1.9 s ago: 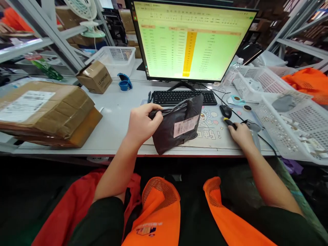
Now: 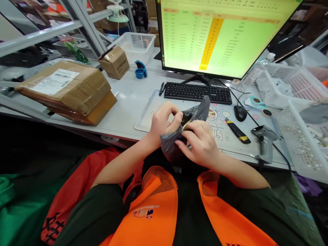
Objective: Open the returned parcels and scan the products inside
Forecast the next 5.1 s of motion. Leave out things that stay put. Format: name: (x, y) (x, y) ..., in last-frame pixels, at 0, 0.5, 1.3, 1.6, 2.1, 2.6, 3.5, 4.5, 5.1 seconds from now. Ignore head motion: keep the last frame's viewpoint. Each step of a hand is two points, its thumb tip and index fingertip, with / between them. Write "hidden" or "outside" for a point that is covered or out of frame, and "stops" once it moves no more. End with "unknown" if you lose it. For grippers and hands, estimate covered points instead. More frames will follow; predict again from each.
dark gray plastic mailer bag: (183, 130) (186, 146) (210, 135) (202, 144) (183, 132) (189, 137) (179, 135) (177, 150) (181, 126)
flat tan product packet: hidden (186, 149) hidden hidden hidden hidden (203, 123) (199, 144) (215, 156)
left hand: (180, 113)/(176, 117) (183, 160)/(167, 158) (196, 156)/(204, 152) (195, 144)/(208, 148) (171, 131)/(171, 135) (170, 117)/(168, 126) (154, 116)/(147, 128) (188, 129)/(177, 132) (107, 84)/(108, 95)
right hand: (178, 142)/(180, 139) (182, 164)/(196, 163) (210, 145)/(202, 138) (200, 142)/(205, 140) (188, 125)/(192, 128) (189, 118)/(195, 122) (197, 122)/(201, 125) (196, 136)/(186, 135) (208, 151)/(201, 148)

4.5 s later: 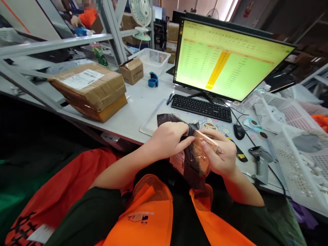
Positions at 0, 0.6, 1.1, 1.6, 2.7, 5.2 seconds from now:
dark gray plastic mailer bag: (183, 154) (190, 132) (183, 142) (184, 145) (183, 147) outside
flat tan product packet: (205, 150) (218, 163) (202, 146) hidden (218, 154) (208, 144)
clear plastic wrapper with label: hidden hidden hidden hidden (213, 153) (204, 144)
left hand: (195, 136)/(185, 138) (129, 87)/(129, 96) (182, 112)/(184, 113) (175, 118)/(168, 125) (167, 129)/(156, 136) (195, 150)/(198, 142)
right hand: (203, 143)/(194, 141) (211, 158)/(207, 153) (205, 149)/(199, 149) unknown

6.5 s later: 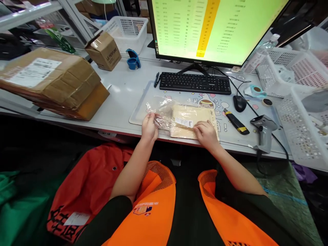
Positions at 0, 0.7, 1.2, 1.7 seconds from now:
flat tan product packet: (194, 122) (190, 126) stops
clear plastic wrapper with label: (172, 118) (181, 127) stops
left hand: (154, 108)/(154, 115) (175, 123)/(180, 127) (173, 123)/(171, 126) (173, 125)/(173, 123)
right hand: (194, 128)/(193, 131) (180, 115)/(182, 124) (175, 123)/(177, 129) (198, 130)/(197, 123)

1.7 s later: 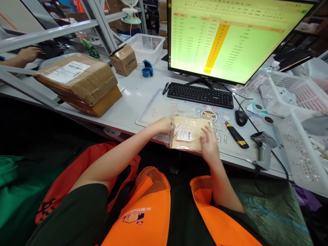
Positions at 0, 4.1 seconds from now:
flat tan product packet: (192, 134) (155, 131)
left hand: (176, 130)/(175, 129) (146, 129)/(143, 123)
right hand: (198, 137)/(198, 131) (264, 144)/(270, 147)

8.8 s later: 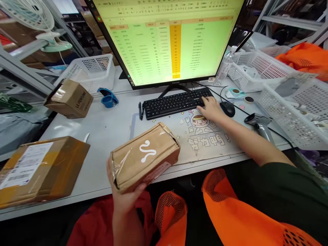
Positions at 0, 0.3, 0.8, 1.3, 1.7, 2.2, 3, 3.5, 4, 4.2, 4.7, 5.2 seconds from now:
black and yellow utility knife: hidden (231, 127) (237, 169) (226, 154) (245, 140) (213, 164) (206, 149) (211, 155) (216, 151) (232, 137) (226, 139) (226, 139)
brown cardboard parcel with white logo: hidden (172, 143) (184, 146) (185, 148) (159, 150) (160, 156) (159, 155) (162, 151) (162, 154) (159, 152) (160, 150) (168, 156)
right hand: (199, 107)/(203, 100) (231, 132)/(235, 128) (238, 173)/(237, 160) (226, 161)/(223, 149) (242, 143)/(242, 132) (217, 169)/(212, 158) (210, 150)/(207, 139) (215, 164)/(207, 148) (219, 157)/(222, 147) (232, 142)/(233, 138) (174, 165)/(161, 152) (203, 144)/(194, 132)

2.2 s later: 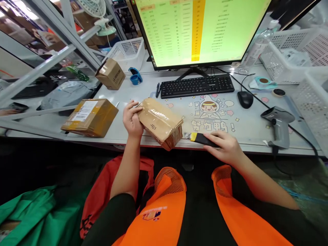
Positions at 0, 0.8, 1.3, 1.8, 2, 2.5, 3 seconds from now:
black and yellow utility knife: (202, 139) (202, 128) (195, 124) (204, 125) (233, 124) (228, 126) (228, 126)
brown cardboard parcel with white logo: (160, 123) (159, 121) (163, 120) (163, 122) (158, 117) (158, 114) (162, 118)
left hand: (134, 115)/(141, 112) (170, 140)/(162, 127) (188, 132)/(175, 125) (189, 133)/(176, 128) (172, 135)/(167, 129) (161, 127)/(160, 118) (137, 126)/(142, 117)
right hand: (205, 145)/(202, 134) (206, 130)/(206, 120) (198, 133)/(196, 120) (204, 129)/(213, 124) (231, 128)/(236, 126) (167, 130)/(160, 118) (192, 115)/(187, 103)

